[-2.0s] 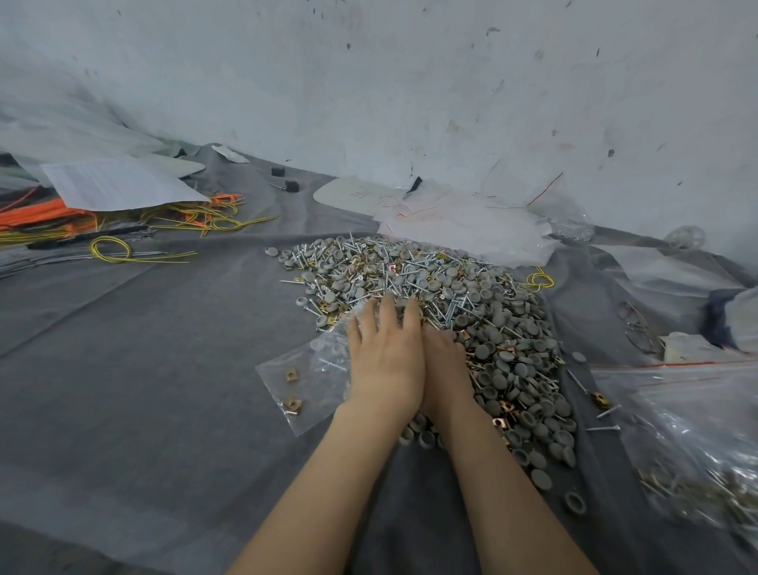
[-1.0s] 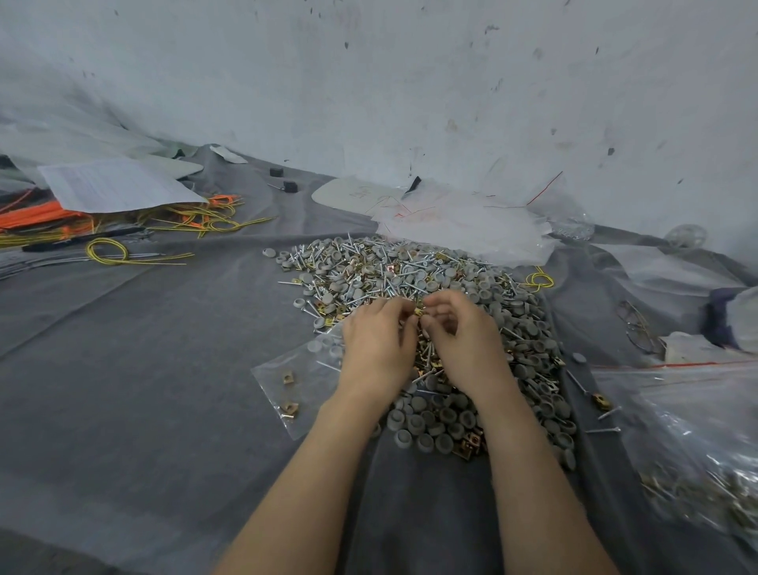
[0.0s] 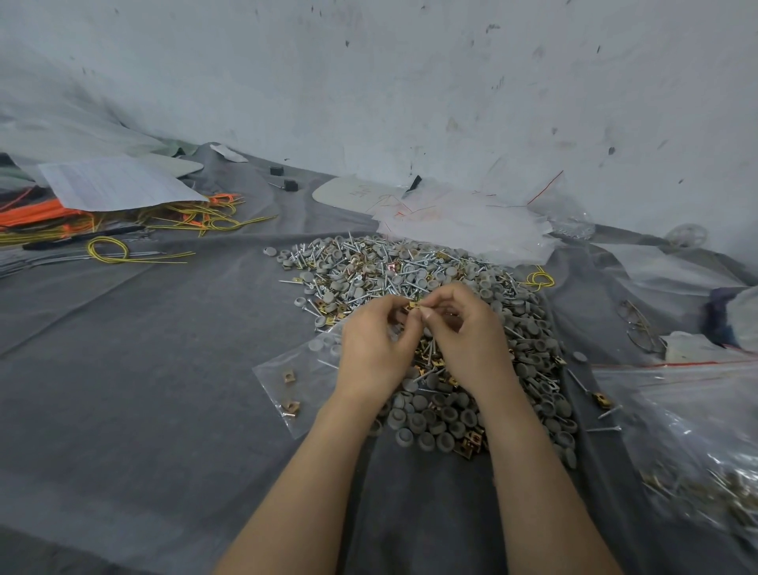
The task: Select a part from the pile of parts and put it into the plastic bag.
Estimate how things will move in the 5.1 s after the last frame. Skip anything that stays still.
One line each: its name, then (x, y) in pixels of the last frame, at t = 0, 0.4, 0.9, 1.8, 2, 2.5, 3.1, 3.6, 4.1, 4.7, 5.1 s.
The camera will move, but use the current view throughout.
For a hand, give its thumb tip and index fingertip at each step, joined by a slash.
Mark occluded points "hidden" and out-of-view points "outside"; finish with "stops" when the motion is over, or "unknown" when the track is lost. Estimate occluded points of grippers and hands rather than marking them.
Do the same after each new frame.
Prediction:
clear zip bag with parts: (306, 379) (306, 379) (306, 379) (306, 379) (306, 379) (306, 379) (306, 379) (310, 374) (312, 370) (316, 369) (319, 371)
small brass clip: (412, 305) (415, 302) (428, 300) (429, 317) (433, 316) (459, 305) (435, 313) (436, 315) (436, 309) hidden hidden
left hand: (417, 304)/(414, 300) (424, 307)/(413, 306) (413, 305)/(415, 309) (424, 324)/(434, 308) (433, 324)/(437, 322) (408, 310)/(413, 318) (427, 323)/(428, 303) (427, 353)/(367, 277) (419, 346)/(368, 267) (420, 345)/(378, 279) (417, 348)/(376, 280)
right hand: (420, 310)/(421, 307) (421, 305)/(424, 302) (432, 303)/(436, 301) (430, 313)/(432, 314) (431, 313)/(430, 313) (457, 307)/(457, 293) (441, 308)/(436, 299) (438, 312)/(440, 307) (438, 303)/(441, 298) (422, 331)/(422, 314) (454, 309)/(451, 313)

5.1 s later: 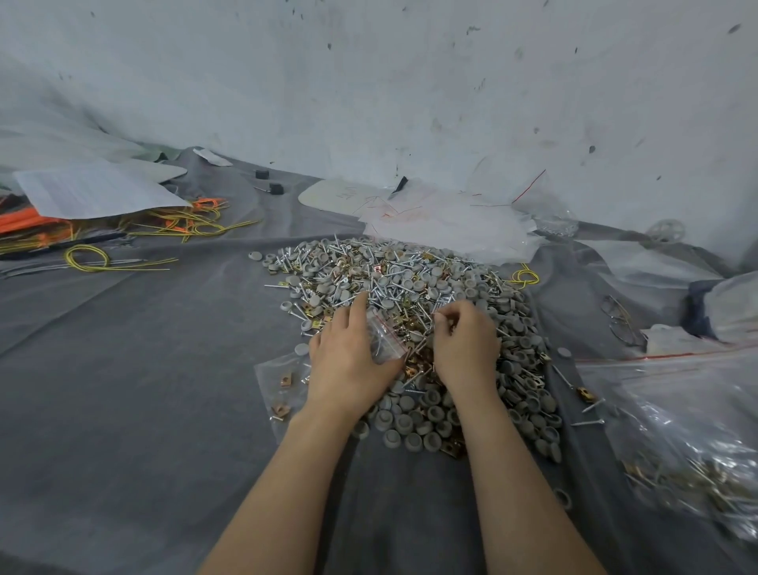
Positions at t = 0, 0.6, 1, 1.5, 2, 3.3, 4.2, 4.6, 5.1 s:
clear zip bag with parts: (303, 375) (302, 375) (301, 375) (300, 376) (300, 377) (359, 339) (351, 335) (345, 332) (315, 319)
left hand: (404, 349)/(361, 282) (397, 347)/(358, 282) (397, 347)/(358, 282) (396, 345)/(357, 282) (393, 345)/(353, 281) (380, 350)/(358, 281) (373, 339)/(343, 277) (367, 329)/(335, 276) (341, 303)/(296, 268)
right hand: (440, 309)/(437, 313) (429, 315)/(420, 309) (410, 341)/(416, 333) (412, 333)/(414, 331) (423, 308)/(419, 308) (375, 307)/(374, 308) (379, 307)/(389, 306) (378, 312)/(375, 302) (361, 367)/(361, 350)

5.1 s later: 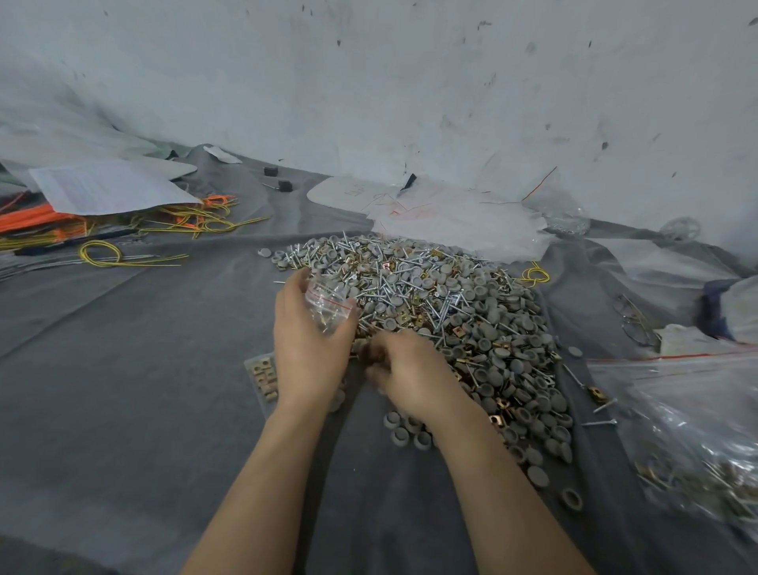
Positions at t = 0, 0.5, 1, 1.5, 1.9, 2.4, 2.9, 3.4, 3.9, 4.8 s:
clear zip bag with parts: (324, 315) (325, 317) (343, 324) (320, 311) (311, 310) (361, 334) (343, 322) (351, 323) (317, 309) (323, 294)
left hand: (350, 300)/(305, 264) (351, 300)/(306, 265) (369, 319)/(329, 268) (348, 291)/(301, 261) (335, 286)/(291, 261) (385, 338)/(355, 275) (370, 313)/(328, 268) (377, 316)/(337, 270) (346, 288)/(296, 260) (359, 282)/(317, 247)
right hand: (370, 364)/(369, 347) (398, 335)/(394, 318) (388, 328)/(386, 320) (365, 322)/(365, 312) (357, 361)/(356, 356) (377, 307)/(377, 301) (381, 349)/(384, 343) (390, 302)/(384, 297) (347, 359)/(358, 345) (398, 331)/(396, 320)

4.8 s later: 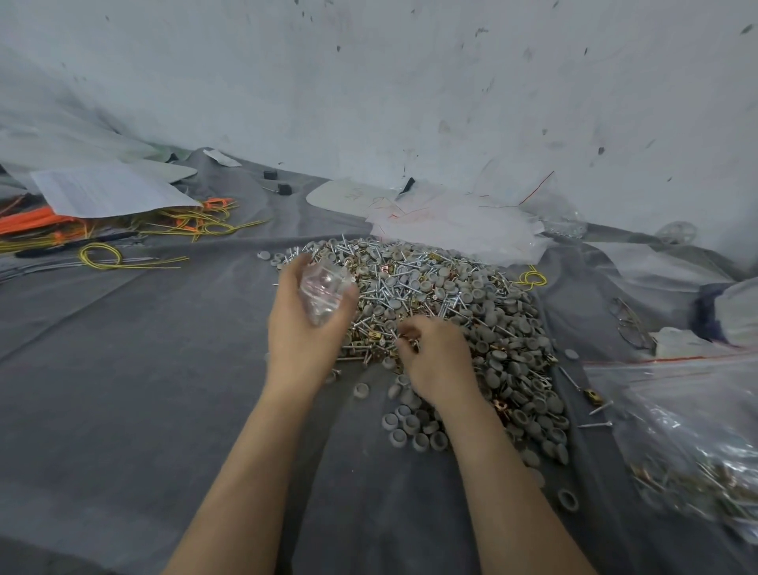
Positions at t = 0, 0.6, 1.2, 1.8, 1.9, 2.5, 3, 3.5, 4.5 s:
clear zip bag with parts: (322, 296) (349, 293) (363, 321) (336, 311) (339, 311) (369, 327) (334, 310) (367, 323) (337, 309)
left hand: (358, 286)/(316, 250) (376, 291)/(335, 234) (389, 312)/(347, 264) (364, 290)/(318, 259) (366, 291)/(318, 258) (394, 331)/(358, 271) (361, 290)/(314, 259) (393, 317)/(352, 267) (360, 292)/(313, 262)
right hand: (396, 333)/(395, 323) (412, 314)/(415, 308) (424, 288)/(408, 285) (374, 347)/(375, 328) (371, 342)/(378, 334) (374, 304)/(370, 301) (402, 355)/(394, 333) (425, 309)/(430, 290) (389, 350)/(387, 338)

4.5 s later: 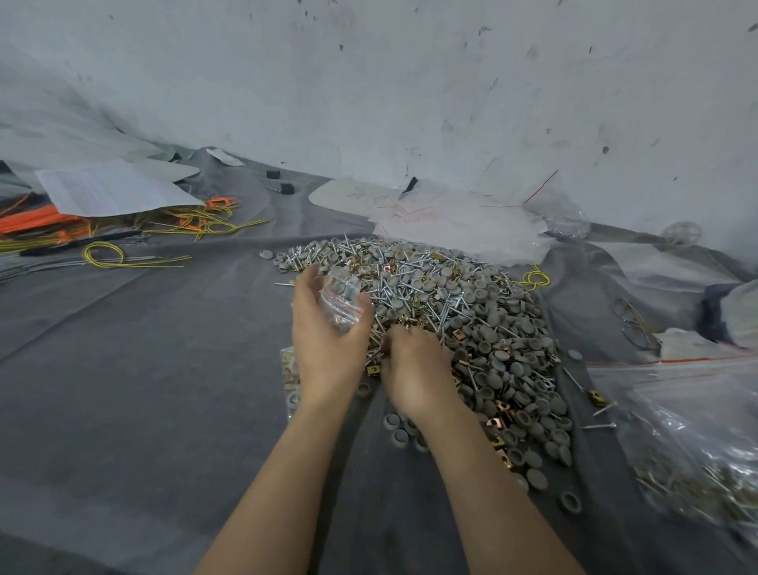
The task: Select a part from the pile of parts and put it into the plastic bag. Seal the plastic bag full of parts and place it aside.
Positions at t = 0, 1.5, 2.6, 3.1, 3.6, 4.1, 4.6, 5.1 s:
clear zip bag with parts: (339, 308) (341, 312) (379, 326) (329, 306) (357, 313) (344, 281) (487, 302) (593, 370)
left hand: (362, 292)/(315, 261) (367, 293)/(321, 262) (399, 337)/(365, 274) (354, 287)/(309, 261) (383, 305)/(333, 261) (377, 284)/(302, 218) (452, 207)/(456, 224) (593, 273)/(584, 289)
right hand: (390, 350)/(388, 337) (377, 354)/(378, 344) (393, 295)/(390, 295) (368, 346)/(370, 337) (395, 283)/(397, 281) (355, 270)/(358, 278) (536, 220)/(535, 205) (582, 275)/(598, 287)

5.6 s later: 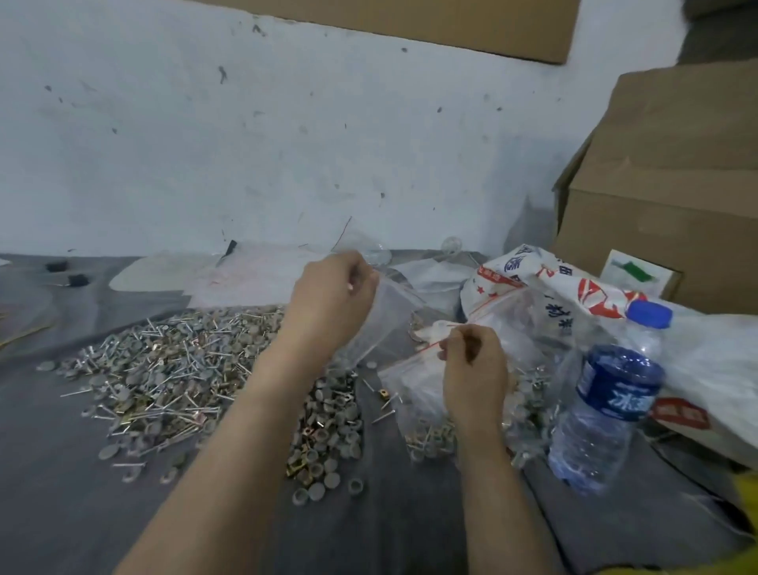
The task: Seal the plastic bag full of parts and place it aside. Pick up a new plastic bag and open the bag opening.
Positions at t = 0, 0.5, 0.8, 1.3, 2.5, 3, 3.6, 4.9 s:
clear zip bag with parts: (424, 401) (443, 407) (448, 402) stops
empty clear zip bag: hidden hidden hidden (218, 285) (208, 359) (203, 360) (189, 370) (184, 339)
left hand: (368, 269)/(364, 286) (452, 322)/(442, 313) (318, 280)/(320, 275) (174, 280)/(176, 279) (203, 396)/(208, 405) (207, 394)/(213, 407) (216, 396)/(215, 411) (221, 385)/(221, 387)
right hand: (456, 331)/(450, 330) (460, 339)/(474, 324) (382, 300)/(386, 294) (221, 319)/(216, 319) (210, 387)/(208, 387) (210, 387)/(208, 402) (220, 389)/(214, 405) (205, 350)/(190, 354)

